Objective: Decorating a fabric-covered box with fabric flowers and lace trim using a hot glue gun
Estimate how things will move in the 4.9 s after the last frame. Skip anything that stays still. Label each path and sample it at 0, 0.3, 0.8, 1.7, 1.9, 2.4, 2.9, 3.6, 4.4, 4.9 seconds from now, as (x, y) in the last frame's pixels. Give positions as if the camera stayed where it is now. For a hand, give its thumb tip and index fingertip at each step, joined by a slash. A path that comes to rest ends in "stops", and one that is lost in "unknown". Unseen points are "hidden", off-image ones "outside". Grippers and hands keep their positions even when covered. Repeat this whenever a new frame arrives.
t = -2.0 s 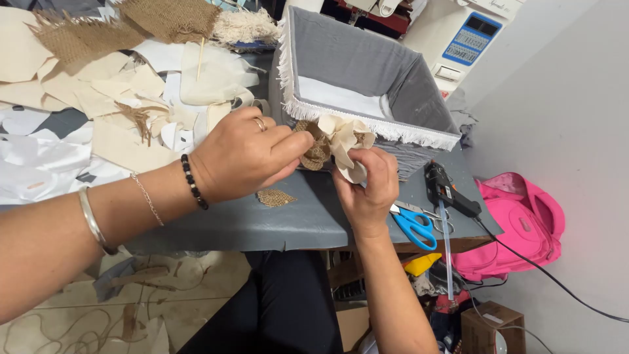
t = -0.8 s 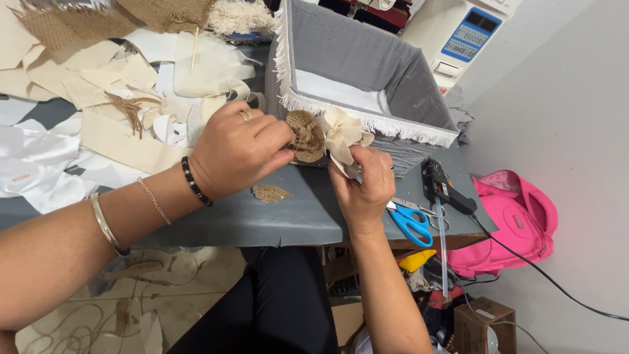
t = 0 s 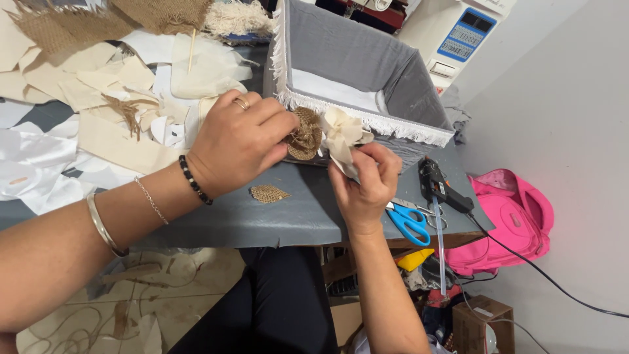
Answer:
brown burlap flower: (304, 134) (304, 134) (303, 141) (301, 142) (295, 142) (298, 140) (297, 141) (308, 142) (313, 155) (327, 169)
cream fabric flower: (343, 137) (351, 136) (346, 135) (336, 136) (339, 136) (364, 155) (345, 189) (309, 197) stops
left hand: (290, 143)/(291, 126) (290, 144)/(289, 128) (291, 131)/(285, 134) (284, 143)/(280, 134) (278, 139)/(274, 132) (276, 138)/(281, 135) (283, 146)/(286, 139) (295, 153)/(280, 145) (291, 144)/(295, 154) (327, 152)/(304, 158)
right hand: (342, 153)/(350, 158) (345, 155)/(352, 168) (342, 149)/(345, 166) (331, 149)/(333, 169) (335, 147)/(340, 167) (358, 167)/(369, 180) (348, 214)/(362, 190) (291, 173)/(333, 91) (301, 161)/(326, 88) (313, 185)/(339, 98)

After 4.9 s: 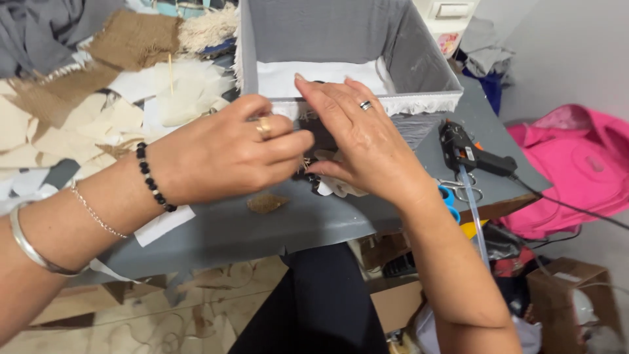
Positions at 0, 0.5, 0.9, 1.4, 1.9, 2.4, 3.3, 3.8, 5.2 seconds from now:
brown burlap flower: (305, 162) (308, 173) (282, 138) (279, 136) (289, 138) (282, 140) (274, 143) (270, 144) (303, 174)
left hand: (298, 145)/(279, 155) (280, 178)/(291, 163) (269, 146)/(267, 139) (268, 152)/(260, 158) (281, 171)/(268, 138) (274, 154)/(273, 135) (282, 169)/(263, 140) (270, 166)/(257, 123) (273, 177)/(275, 169)
right hand: (307, 178)/(300, 83) (316, 191)/(317, 88) (299, 174)/(312, 78) (300, 152)/(297, 78) (282, 150)/(296, 81) (274, 146)/(290, 81) (289, 153)/(291, 83) (283, 147)/(289, 85) (311, 181)/(308, 158)

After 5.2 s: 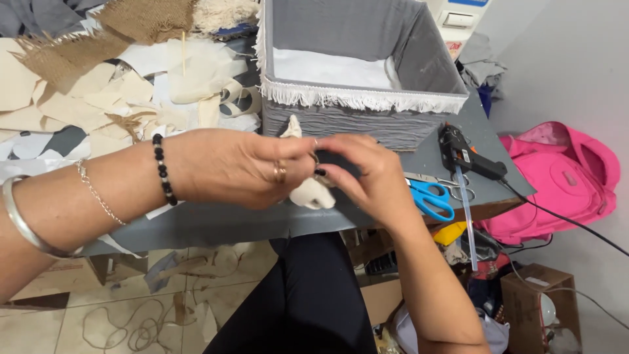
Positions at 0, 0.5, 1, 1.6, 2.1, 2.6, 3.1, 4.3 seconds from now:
brown burlap flower: (313, 159) (296, 135) (290, 138) (277, 140) (279, 126) (292, 125) (290, 122) (274, 125)
cream fabric flower: (312, 194) (312, 194) (312, 194) (313, 164) (320, 188) (277, 171) stops
left hand: (286, 160)/(286, 153) (275, 143)/(301, 123) (276, 147)/(263, 127) (258, 145)/(254, 162) (259, 135)/(257, 146) (276, 121)/(268, 124) (263, 106)/(258, 121) (296, 131)/(271, 77)
right hand: (321, 167)/(319, 145) (305, 163)/(307, 133) (310, 164)/(310, 132) (357, 119)/(368, 113) (376, 157)/(368, 153) (327, 133)/(340, 119) (309, 141)/(320, 99) (303, 123)/(299, 123)

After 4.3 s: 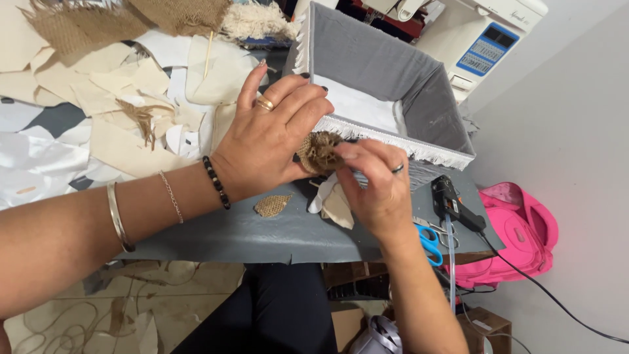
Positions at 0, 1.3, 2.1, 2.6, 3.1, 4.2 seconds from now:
cream fabric flower: (332, 202) (319, 197) (329, 196) (342, 207) (329, 243) (329, 209)
left hand: (339, 162)/(326, 106) (314, 173)/(326, 104) (320, 160)/(330, 102) (326, 183)/(335, 95) (319, 259)/(340, 213) (301, 323)/(319, 303)
right hand: (344, 155)/(352, 158) (330, 200)/(355, 175) (350, 193)/(340, 187) (388, 214)/(377, 192) (384, 238)/(370, 220) (339, 314)/(328, 313)

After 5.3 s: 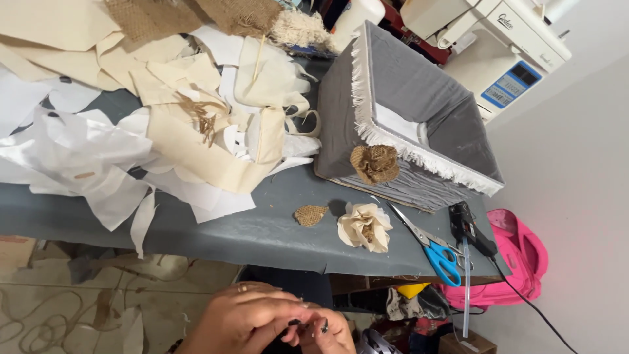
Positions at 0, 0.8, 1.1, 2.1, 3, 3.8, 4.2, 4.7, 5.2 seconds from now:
left hand: (289, 315)/(304, 309) (195, 307)/(217, 305) outside/(290, 336) (272, 317)/(255, 319) (265, 337)/(279, 332) (277, 347)/(287, 318) (300, 337)/(312, 336) (293, 320)/(308, 324) (307, 272)/(321, 270)
right hand: (322, 322)/(296, 315) outside/(255, 352) outside outside/(330, 349) outside/(305, 340) outside/(319, 335) outside/(322, 339) outside/(320, 350) outside

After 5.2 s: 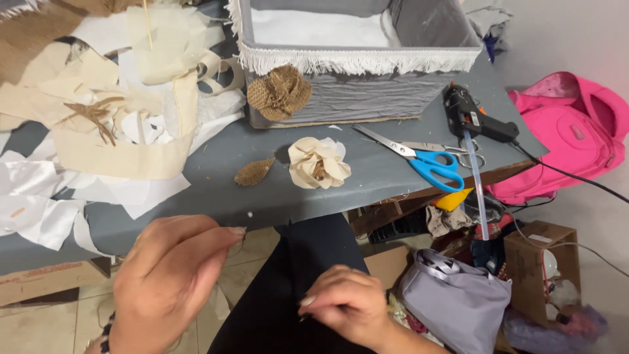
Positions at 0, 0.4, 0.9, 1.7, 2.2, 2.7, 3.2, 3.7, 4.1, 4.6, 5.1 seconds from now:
left hand: (221, 240)/(234, 234) (275, 230)/(273, 204) (285, 252)/(289, 218) (265, 272)/(270, 238) (258, 264)/(266, 233) (265, 268)/(275, 241) (280, 272)/(286, 255) (281, 279)/(284, 255) (273, 270)/(285, 257) (289, 291)/(280, 262) (278, 282)/(287, 270)
right hand: (309, 309)/(306, 303) (360, 245)/(359, 241) (323, 261)/(331, 244) (312, 273)/(317, 274) (312, 247)/(317, 232) (313, 257)/(313, 252) (308, 254)/(308, 249) (320, 249)/(320, 251) (306, 262)/(309, 265) (310, 272)/(314, 274) (309, 267)/(313, 272)

